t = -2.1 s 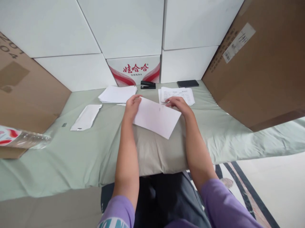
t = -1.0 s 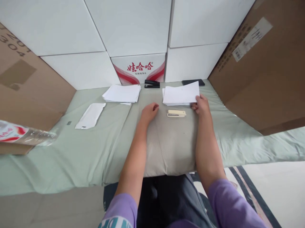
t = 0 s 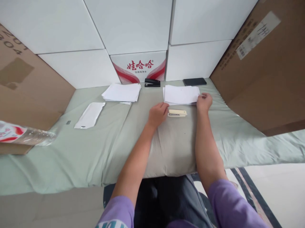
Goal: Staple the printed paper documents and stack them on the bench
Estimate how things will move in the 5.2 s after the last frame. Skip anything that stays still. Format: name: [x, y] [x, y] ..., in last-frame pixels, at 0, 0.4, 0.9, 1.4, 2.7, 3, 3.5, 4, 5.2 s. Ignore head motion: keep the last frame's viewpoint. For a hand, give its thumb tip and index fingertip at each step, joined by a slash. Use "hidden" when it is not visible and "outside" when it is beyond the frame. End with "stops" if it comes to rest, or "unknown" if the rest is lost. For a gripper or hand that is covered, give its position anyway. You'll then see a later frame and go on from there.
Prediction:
white paper set: [122, 92] [122, 92] [122, 92] [122, 92] [123, 91] [118, 84] [124, 92] [125, 83] [143, 107]
left hand: [167, 108]/[169, 108] [206, 145]/[206, 143] [171, 126]/[171, 123] [138, 100]/[138, 94] [135, 102]/[135, 97] [116, 91]/[119, 91] [139, 103]/[138, 97] [117, 88]/[117, 81] [131, 107]/[131, 105]

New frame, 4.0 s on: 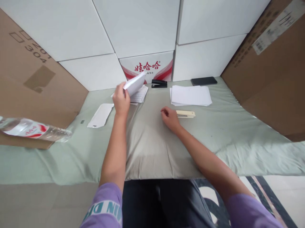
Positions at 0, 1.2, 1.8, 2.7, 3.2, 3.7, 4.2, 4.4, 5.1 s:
white paper set: [133, 85] [149, 107] [151, 114] [155, 114] [153, 113] [153, 112] [153, 110] [154, 110] [157, 116]
left hand: [125, 90]/[126, 83] [138, 108]/[138, 106] [138, 113]/[138, 110] [143, 117]/[144, 111] [142, 117]/[142, 111] [143, 119]/[142, 110] [144, 118]/[142, 110] [146, 118]/[143, 110] [147, 117]/[146, 119]
right hand: [162, 113]/[161, 112] [166, 110]/[164, 106] [200, 94]/[201, 89] [198, 94]/[197, 92] [197, 95]/[195, 92] [196, 94]/[195, 93] [194, 94]/[194, 93] stops

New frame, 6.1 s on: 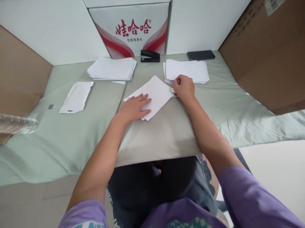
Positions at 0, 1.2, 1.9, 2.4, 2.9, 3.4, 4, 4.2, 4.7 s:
white paper set: [150, 97] [151, 104] [153, 104] [154, 103] [153, 103] [151, 107] stops
left hand: [149, 110]/[151, 100] [137, 106]/[134, 104] [148, 122]/[152, 107] [152, 119]/[149, 117] [146, 121]/[149, 121] [146, 126]/[147, 127] [148, 127]/[149, 128] [147, 113]/[148, 111] [147, 111]/[142, 96]

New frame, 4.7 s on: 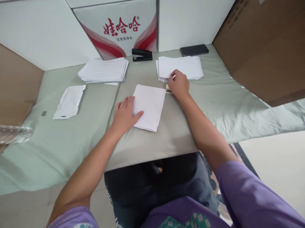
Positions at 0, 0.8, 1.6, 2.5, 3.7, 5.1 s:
cream stapler: [169, 89] [168, 88] [169, 89] [168, 88] [170, 91] [185, 88]
left hand: [141, 111]/[135, 97] [142, 119]/[139, 100] [142, 125]/[146, 126] [139, 121]/[153, 121] [137, 120]/[152, 120] [169, 90]/[166, 88]
right hand: [169, 74]/[169, 77] [169, 74]/[168, 78] [168, 73]/[169, 78] [169, 74]/[169, 77] [169, 82]/[167, 83] [166, 87]/[167, 83]

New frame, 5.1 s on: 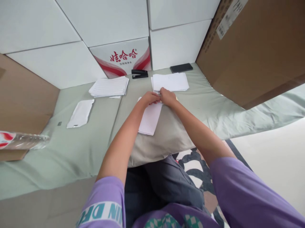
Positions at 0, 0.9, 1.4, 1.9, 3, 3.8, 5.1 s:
white paper set: [150, 116] [147, 117] [146, 117] [145, 116] [149, 101] [169, 80] [169, 81]
cream stapler: [175, 98] [175, 99] [169, 101] [170, 99] [164, 97] stops
left hand: [161, 100]/[159, 99] [161, 102]/[158, 100] [154, 97]/[153, 92] [147, 145]/[148, 128] [142, 110]/[148, 109] [139, 108]/[142, 104] [134, 106]/[136, 105]
right hand: [160, 98]/[160, 94] [161, 99]/[160, 95] [161, 94]/[161, 92] [166, 92]/[163, 88] [149, 96]/[150, 99] [163, 80]/[161, 77] [154, 99]/[148, 91]

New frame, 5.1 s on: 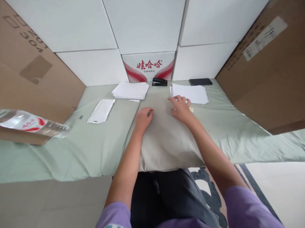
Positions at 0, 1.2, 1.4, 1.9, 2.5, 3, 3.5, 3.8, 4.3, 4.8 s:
printed paper sheet: [130, 90] [130, 90] [130, 90] [131, 89] [133, 88] [151, 88] [162, 88] [161, 89] [162, 90] [163, 91]
left hand: [151, 111]/[154, 110] [140, 98]/[140, 95] [139, 97]/[139, 97] [139, 99]/[139, 96] [139, 94]/[140, 93] [139, 94]/[140, 94] [142, 100]/[141, 95] [142, 97]/[141, 97] [130, 92]/[132, 92] [140, 97]/[141, 98]
right hand: [173, 108]/[167, 100] [145, 108]/[144, 108] [146, 108]/[145, 108] [147, 108]/[146, 107] [148, 100]/[146, 102] [156, 99]/[158, 92] [163, 100]/[169, 93] stops

